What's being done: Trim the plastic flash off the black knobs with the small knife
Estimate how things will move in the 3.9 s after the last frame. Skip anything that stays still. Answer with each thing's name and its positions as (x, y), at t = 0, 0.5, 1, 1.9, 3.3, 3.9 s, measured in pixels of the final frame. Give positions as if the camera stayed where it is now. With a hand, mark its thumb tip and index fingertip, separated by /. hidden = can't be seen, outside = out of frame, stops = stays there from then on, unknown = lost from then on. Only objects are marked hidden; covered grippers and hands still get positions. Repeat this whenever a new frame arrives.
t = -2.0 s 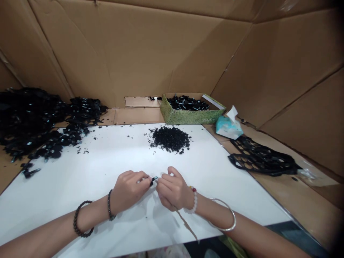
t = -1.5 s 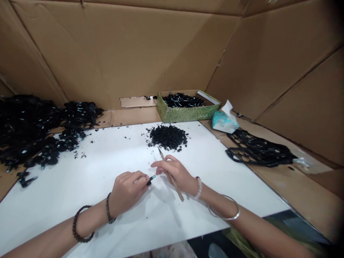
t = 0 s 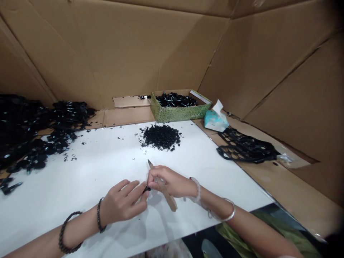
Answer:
small knife with wooden handle: (163, 188) (153, 180) (152, 173) (155, 181) (162, 172) (167, 166)
black knob with metal stud: (147, 188) (147, 191) (141, 178) (140, 174) (141, 174) (145, 183)
left hand: (145, 193)/(142, 198) (145, 197)/(141, 203) (142, 182)/(138, 179) (143, 177)/(136, 176) (142, 177)/(136, 176) (144, 186)/(142, 182)
right hand: (148, 185)/(152, 188) (148, 185)/(152, 186) (146, 170)/(149, 177) (149, 174)/(148, 179) (153, 164)/(154, 171) (156, 161)/(160, 168)

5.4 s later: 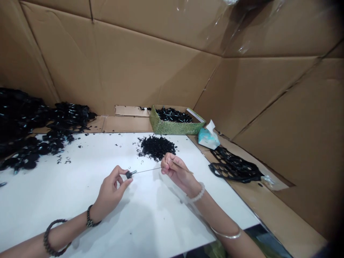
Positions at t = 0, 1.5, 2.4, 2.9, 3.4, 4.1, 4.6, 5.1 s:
small knife with wooden handle: (178, 166) (151, 194) (166, 181) (179, 167) (159, 183) (151, 189) (150, 190) (158, 180)
black knob with metal stud: (130, 174) (137, 189) (134, 182) (132, 180) (133, 178) (137, 184) stops
left hand: (130, 179)/(126, 176) (138, 192)/(135, 187) (134, 186)/(130, 185) (131, 183)/(128, 182) (135, 180)/(129, 182) (137, 179)/(131, 186) (138, 183)/(134, 187) (138, 188)/(136, 185)
right hand: (167, 159)/(169, 164) (142, 186)/(141, 189) (152, 174)/(153, 182) (167, 158)/(168, 165) (146, 177)/(146, 177) (142, 186)/(136, 179) (142, 186)/(138, 182) (146, 174)/(145, 180)

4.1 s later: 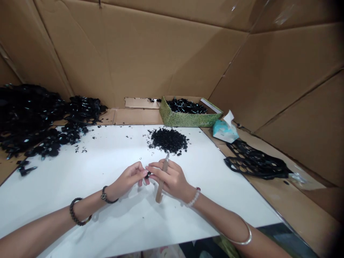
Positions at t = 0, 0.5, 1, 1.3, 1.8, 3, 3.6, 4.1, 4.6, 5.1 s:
small knife with wooden handle: (162, 179) (161, 181) (169, 171) (170, 172) (172, 186) (193, 140) (151, 170) (164, 157) (161, 161) (166, 163)
black knob with metal stud: (148, 174) (148, 174) (148, 175) (147, 171) (138, 160) hidden hidden hidden hidden hidden
left hand: (148, 169)/(142, 175) (149, 173)/(145, 177) (149, 177)/(147, 175) (148, 172)/(143, 172) (141, 158)/(135, 162) (142, 165)/(149, 175) (153, 205)/(136, 206) (87, 135)/(87, 134) (75, 137)/(74, 135) (93, 130)/(91, 129)
right hand: (153, 176)/(147, 169) (154, 176)/(149, 172) (157, 165)/(156, 171) (160, 163)/(159, 169) (165, 177)/(161, 178) (187, 129)/(179, 133) (148, 164)/(139, 159) (160, 151)/(157, 152) (156, 156)/(153, 156) (156, 153)/(151, 157)

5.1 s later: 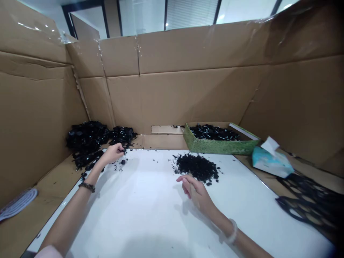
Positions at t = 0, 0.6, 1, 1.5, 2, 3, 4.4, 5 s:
small knife with wooden handle: (193, 191) (202, 189) (200, 215) (186, 202) (187, 208) (191, 201) (191, 218) (187, 226)
black knob with metal stud: (124, 151) (169, 190) (167, 197) (167, 195) (167, 197) (168, 198) (164, 185) (164, 188)
left hand: (129, 153)/(128, 152) (173, 196)/(167, 190) (171, 202)/(164, 196) (170, 198)/(162, 196) (171, 201)/(163, 199) (170, 202)/(167, 198) (164, 180)/(159, 188) (165, 182)/(160, 191)
right hand: (183, 179)/(178, 183) (187, 182)/(188, 190) (185, 197)/(196, 210) (177, 194)/(174, 188) (174, 198)/(171, 196) (174, 189)/(175, 196) (179, 206)/(174, 202) (178, 205)/(173, 207)

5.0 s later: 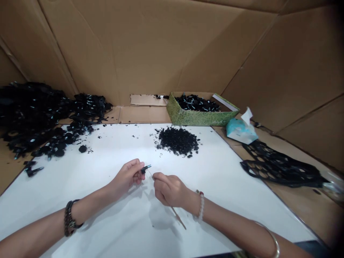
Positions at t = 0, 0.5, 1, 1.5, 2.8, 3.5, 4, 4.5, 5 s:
left hand: (145, 162)/(139, 172) (146, 162)/(140, 172) (145, 162)/(139, 171) (147, 162)/(138, 171) (147, 169)/(139, 171) (148, 171)/(139, 170) (149, 172)/(140, 169) (149, 173)/(140, 169) (151, 175)/(142, 172)

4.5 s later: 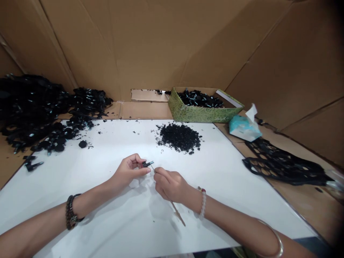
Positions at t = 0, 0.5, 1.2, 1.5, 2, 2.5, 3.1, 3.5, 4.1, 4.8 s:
small knife with wooden handle: (170, 199) (170, 199) (173, 180) (171, 183) (169, 182) (175, 173) (186, 163) (193, 159) (213, 147) (225, 139)
black knob with metal stud: (146, 165) (147, 166) (148, 168) (150, 171) (153, 175) (151, 169) (151, 170) (151, 168) stops
left hand: (150, 169)/(141, 165) (152, 171)/(143, 168) (152, 171)/(143, 171) (154, 175)/(146, 172) (154, 179)/(149, 175) (154, 173)/(149, 168) (154, 173)/(150, 169) (154, 172)/(149, 168) (152, 170)/(147, 167) (152, 169)/(147, 166)
right hand: (161, 178)/(155, 180) (160, 178)/(155, 180) (158, 172)/(155, 164) (156, 175)/(155, 173) (158, 170)/(159, 175) (163, 161)/(165, 169) (171, 156)/(174, 163) (175, 153)/(180, 159) (190, 146)/(198, 147) (205, 140)/(213, 139)

